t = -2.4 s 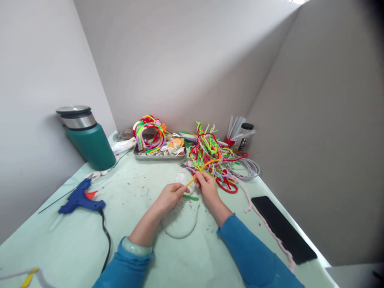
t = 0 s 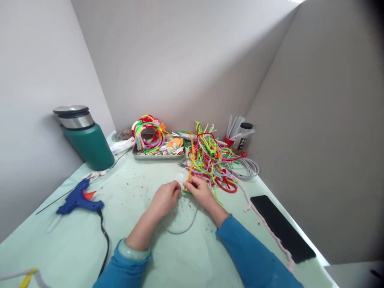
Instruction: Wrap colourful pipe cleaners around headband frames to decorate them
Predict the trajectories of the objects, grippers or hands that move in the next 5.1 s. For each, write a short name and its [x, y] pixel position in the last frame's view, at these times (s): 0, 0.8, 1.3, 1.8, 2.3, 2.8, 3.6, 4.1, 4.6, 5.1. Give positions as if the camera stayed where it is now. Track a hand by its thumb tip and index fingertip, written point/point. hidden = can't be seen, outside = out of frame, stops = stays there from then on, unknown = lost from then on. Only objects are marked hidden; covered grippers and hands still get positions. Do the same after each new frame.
orange pipe cleaner: [192, 164] [187, 165] [190, 165] [188, 168] [190, 169] [185, 173] [179, 177] [162, 182] [152, 177] [156, 181]
grey headband frame with green wrapping: [178, 233] [178, 234] [180, 234] [180, 234] [181, 232] [182, 230] [186, 232] [186, 229] [177, 220] [179, 223]
left hand: [178, 191]/[180, 193] [182, 194]/[183, 194] [182, 193]/[182, 195] [185, 192]/[184, 193] [186, 192]/[188, 190] [187, 192]/[189, 191] [191, 194]/[193, 192] [186, 190]/[190, 188] [173, 179]/[174, 179] [178, 184]/[181, 184]
right hand: [185, 184]/[191, 189] [183, 186]/[188, 192] [185, 182]/[189, 189] [187, 182]/[190, 189] [188, 182]/[191, 187] [187, 182]/[186, 187] [187, 189]/[182, 190] [185, 192]/[182, 194] [192, 177]/[188, 174] [184, 186]/[181, 181]

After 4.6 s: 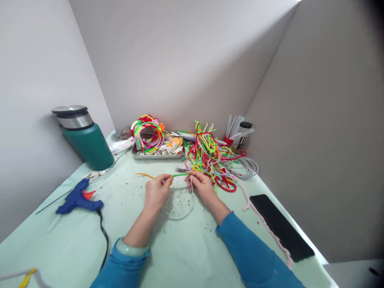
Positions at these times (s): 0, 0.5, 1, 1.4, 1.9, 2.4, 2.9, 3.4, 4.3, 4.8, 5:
orange pipe cleaner: [150, 177] [155, 180] [155, 181] [153, 184] [151, 186] [149, 188] [179, 190] [177, 190] [173, 202] [167, 195] [161, 176]
grey headband frame with green wrapping: [175, 219] [177, 222] [177, 225] stops
left hand: [171, 178]/[173, 178] [177, 184]/[179, 183] [176, 186]/[178, 183] [177, 186]/[179, 182] [175, 189]/[179, 186] [178, 190]/[180, 187] [179, 187]/[179, 190] [179, 186]/[179, 193] [182, 185]/[179, 183] [179, 179]/[179, 183] [177, 176]/[177, 179]
right hand: [191, 177]/[186, 173] [182, 185]/[180, 181] [182, 186]/[179, 184] [182, 186]/[181, 187] [182, 187]/[179, 187] [184, 186]/[180, 187] [184, 188]/[180, 190] stops

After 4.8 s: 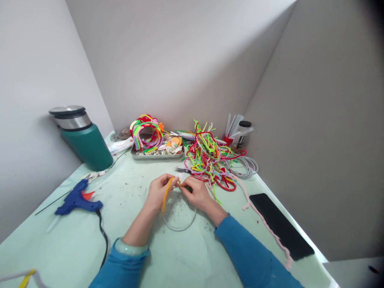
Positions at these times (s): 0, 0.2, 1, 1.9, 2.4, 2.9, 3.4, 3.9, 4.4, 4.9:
orange pipe cleaner: [166, 194] [160, 176] [153, 180] [153, 176] [156, 174] [153, 177] [150, 183] [144, 193] stops
left hand: [179, 178]/[178, 182] [176, 176]/[176, 179] [178, 181]/[176, 190] [177, 182]/[174, 192] [176, 182]/[178, 183] [176, 185]/[180, 182] [176, 184]/[180, 183] [177, 184]/[178, 185] [178, 185]/[178, 188] [180, 184]/[177, 183]

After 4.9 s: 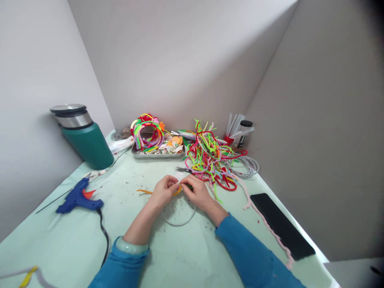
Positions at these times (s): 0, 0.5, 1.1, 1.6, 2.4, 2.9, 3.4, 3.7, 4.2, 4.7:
orange pipe cleaner: [148, 192] [148, 194] [181, 192] [174, 198] [160, 177] [158, 187] [159, 176] [159, 175] [159, 178] [163, 172]
left hand: [181, 184]/[178, 183] [177, 188]/[180, 186] [180, 189]/[181, 183] [182, 183]/[181, 183] [178, 176]/[180, 184] [180, 184]/[180, 186] stops

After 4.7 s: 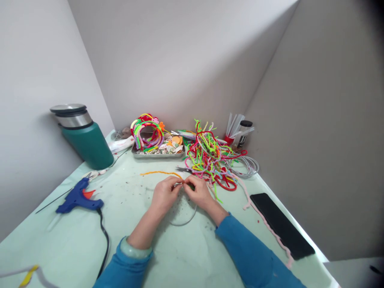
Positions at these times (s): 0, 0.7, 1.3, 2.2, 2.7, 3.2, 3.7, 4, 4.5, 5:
orange pipe cleaner: [163, 172] [153, 184] [150, 188] [151, 191] [151, 195] [182, 193] [182, 194] [179, 194] [180, 204] [180, 205]
left hand: [180, 185]/[184, 182] [178, 185]/[183, 184] [179, 185]/[182, 184] [180, 184]/[181, 191] [179, 190]/[182, 189] [180, 191]/[182, 187] [185, 193]/[182, 188] [184, 186]/[181, 188] [185, 187]/[182, 183] [184, 186]/[182, 184]

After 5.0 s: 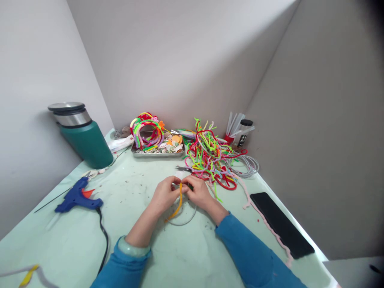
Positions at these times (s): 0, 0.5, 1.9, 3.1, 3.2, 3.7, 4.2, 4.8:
orange pipe cleaner: [179, 205] [176, 203] [179, 202] [182, 184] [182, 183] [180, 179] [179, 187] [180, 182]
grey headband frame with green wrapping: [178, 224] [179, 225] [180, 220] [179, 217] [179, 216] [179, 216] [180, 209] [181, 205]
left hand: [184, 186]/[182, 183] [181, 182]/[182, 184] [180, 186]/[187, 180] [179, 187]/[184, 178] [180, 187]/[185, 178] [177, 182]/[180, 174] [169, 176]/[170, 173] [168, 172]/[169, 176]
right hand: [184, 187]/[181, 186] [185, 186]/[180, 186] [187, 185]/[183, 184] [187, 182]/[183, 182] [187, 182]/[183, 182] [188, 181]/[185, 182] [192, 177]/[189, 178] [196, 174]/[193, 173]

